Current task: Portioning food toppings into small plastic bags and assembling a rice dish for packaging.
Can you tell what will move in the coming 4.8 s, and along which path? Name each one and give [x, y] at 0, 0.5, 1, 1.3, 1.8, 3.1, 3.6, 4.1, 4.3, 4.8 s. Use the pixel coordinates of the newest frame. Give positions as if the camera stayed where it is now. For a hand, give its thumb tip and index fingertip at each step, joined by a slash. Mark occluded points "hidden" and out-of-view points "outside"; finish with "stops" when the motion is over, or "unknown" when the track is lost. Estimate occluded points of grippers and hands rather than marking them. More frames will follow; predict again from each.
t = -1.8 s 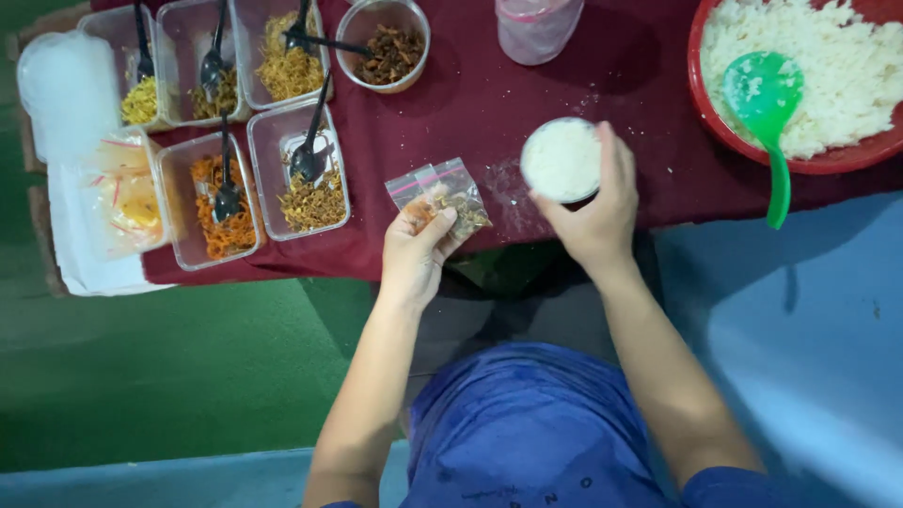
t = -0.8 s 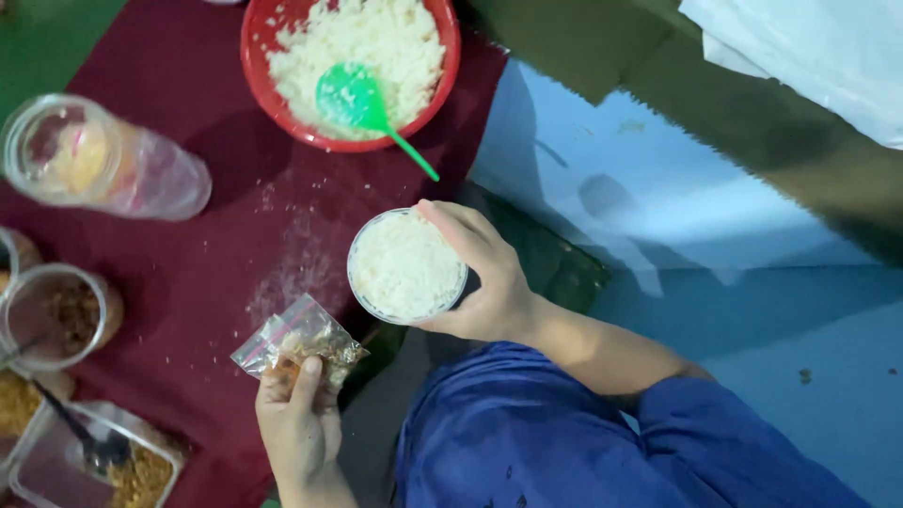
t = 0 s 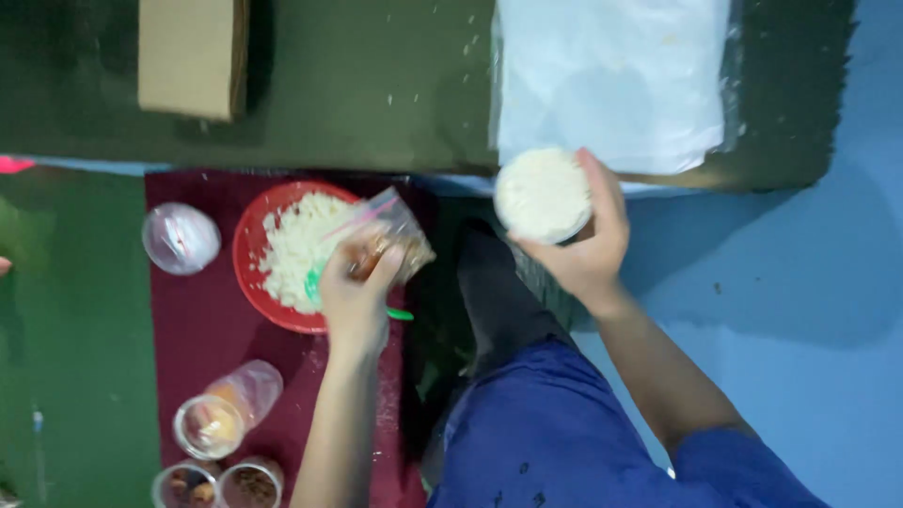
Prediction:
clear plastic cup: [545, 196] [705, 81] [771, 76] [750, 68] [635, 100] [630, 106] stops
molded portion of white rice: [543, 195] [705, 79] [771, 74] [750, 68] [634, 100] stops
small zip bags of toppings: [382, 241] [475, 86] [465, 83] stops
brown cardboard takeout box: [192, 51] [192, 51] [192, 51] [192, 51] [192, 51] [321, 55] [342, 55] [357, 59] [357, 59] [311, 61]
left hand: [395, 258]/[376, 253] [497, 80]/[464, 53] [588, 167]/[585, 88] [580, 183]/[590, 107] [527, 233]/[538, 162] [346, 121]/[259, 59] [372, 128]/[290, 64] [382, 155]/[313, 77] [385, 144]/[317, 84] [168, 77]/[222, 94]
right hand: [512, 235]/[586, 162] [650, 123]/[766, 30] [800, 100]/[778, 56] [693, 100]/[799, 29] [583, 141]/[678, 63] [565, 174]/[596, 117] [419, 186]/[386, 108] [410, 176]/[381, 115] [413, 176]/[384, 116] [412, 184]/[387, 121]

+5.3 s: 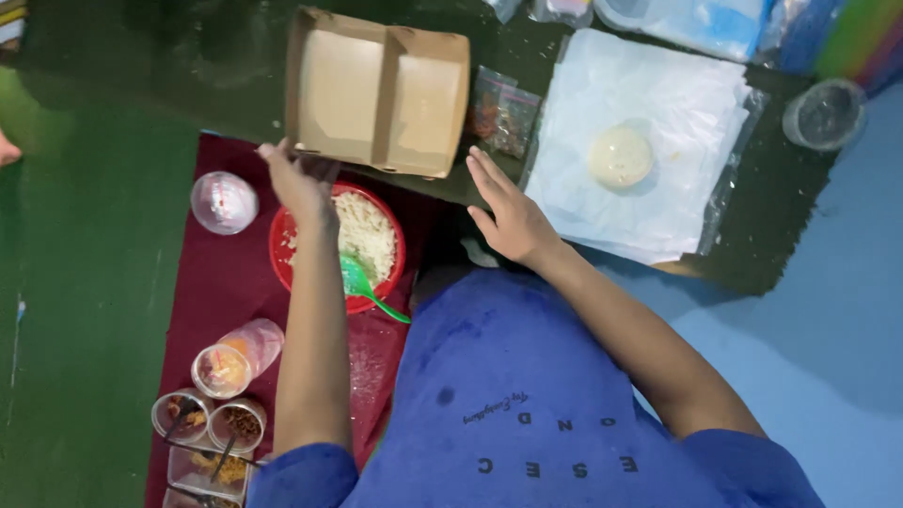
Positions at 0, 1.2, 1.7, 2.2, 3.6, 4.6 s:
clear plastic cup: [619, 157] [639, 154] stops
molded portion of white rice: [619, 157] [640, 154] [639, 150] stops
left hand: [262, 147]/[285, 140] [630, 188]/[651, 123] [635, 187]/[643, 120] [630, 189]/[631, 117] [632, 161]/[610, 123] [632, 156]/[613, 124]
right hand: [474, 206]/[468, 157] [625, 213]/[660, 174] [630, 202]/[690, 160] [643, 173]/[671, 144] [641, 156]/[656, 144] [646, 156]/[659, 143]

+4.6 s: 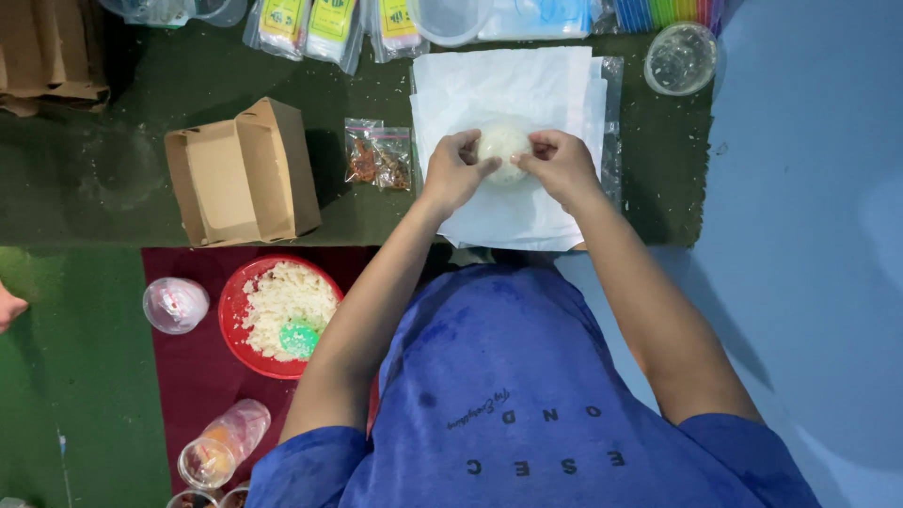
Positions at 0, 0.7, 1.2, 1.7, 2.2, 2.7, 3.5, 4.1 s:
clear plastic cup: [504, 151] [503, 154] [504, 151] [502, 151] [501, 150] [501, 148] [621, 135] [647, 165]
left hand: [498, 161]/[477, 135] [498, 157]/[478, 136] [497, 153]/[477, 130] [498, 166]/[478, 132] [498, 161]/[479, 129] [502, 175]/[479, 127] [486, 233]/[492, 178] [474, 231]/[477, 208]
right hand: [512, 157]/[525, 139] [512, 160]/[528, 141] [518, 157]/[531, 133] [512, 158]/[523, 139] [515, 153]/[528, 134] [515, 153]/[528, 134] [595, 169]/[619, 154] [616, 193]/[618, 186]

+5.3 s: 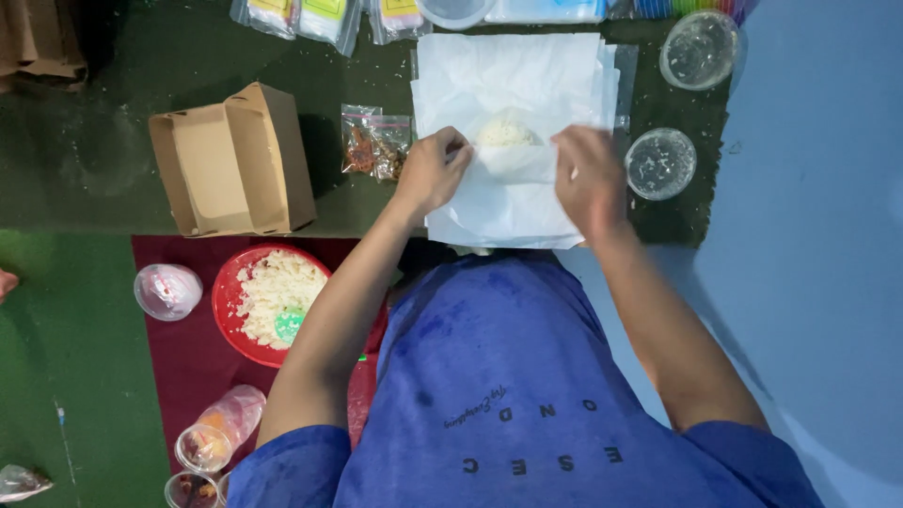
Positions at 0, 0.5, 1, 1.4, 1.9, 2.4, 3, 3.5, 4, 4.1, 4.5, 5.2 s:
small zip bags of toppings: [375, 143] [375, 143] [375, 143] [375, 143] [375, 143] [375, 143] [378, 142] [376, 145] [280, 259] [254, 257] [292, 162] [359, 127]
brown cardboard takeout box: [231, 162] [231, 162] [231, 162] [231, 162] [231, 162] [231, 162] [231, 162] [231, 162] [231, 162] [230, 163] [275, 151] [310, 150]
white wrapping paper sheet: [511, 120] [513, 116] [517, 127] [514, 150] [511, 148] stops
left hand: [472, 149]/[467, 151] [477, 78]/[508, 39] [481, 78]/[495, 85] [499, 173]/[497, 176] [503, 188]/[505, 183] [468, 180]/[470, 173] [390, 154]/[345, 121] [392, 161]/[338, 130] [302, 269]/[224, 247] [274, 268]/[191, 254] [303, 179]/[234, 144] [392, 186]/[383, 151]
right hand: [561, 146]/[553, 140] [523, 170]/[512, 154] [533, 176]/[511, 156] [529, 184]/[530, 182] [520, 183]/[511, 158] [512, 184]/[516, 163] [509, 167]/[502, 167] [467, 175]/[465, 172] [336, 183]/[283, 170] [334, 190]/[270, 184] [349, 203]/[356, 200] [390, 204]/[391, 190]

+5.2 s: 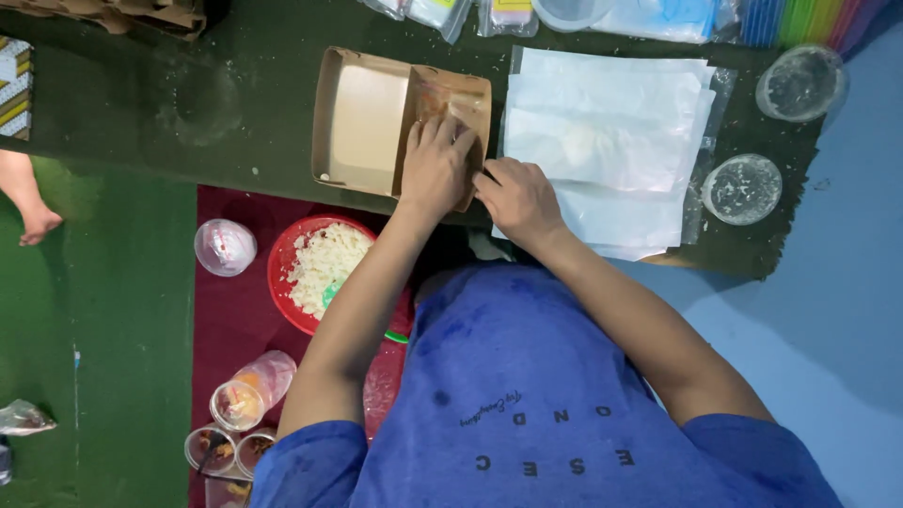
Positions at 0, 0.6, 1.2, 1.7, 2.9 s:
white wrapping paper sheet: [597, 148] [597, 148] [603, 144] [613, 145] [630, 111]
left hand: [474, 176]/[473, 141] [493, 173]/[486, 145] [595, 149]/[603, 118] [592, 169]/[607, 125] [624, 171]/[589, 119]
right hand: [475, 192]/[475, 179] [507, 196]/[507, 171] [584, 230]/[568, 209] [572, 236]/[562, 228] [614, 144]/[615, 137]

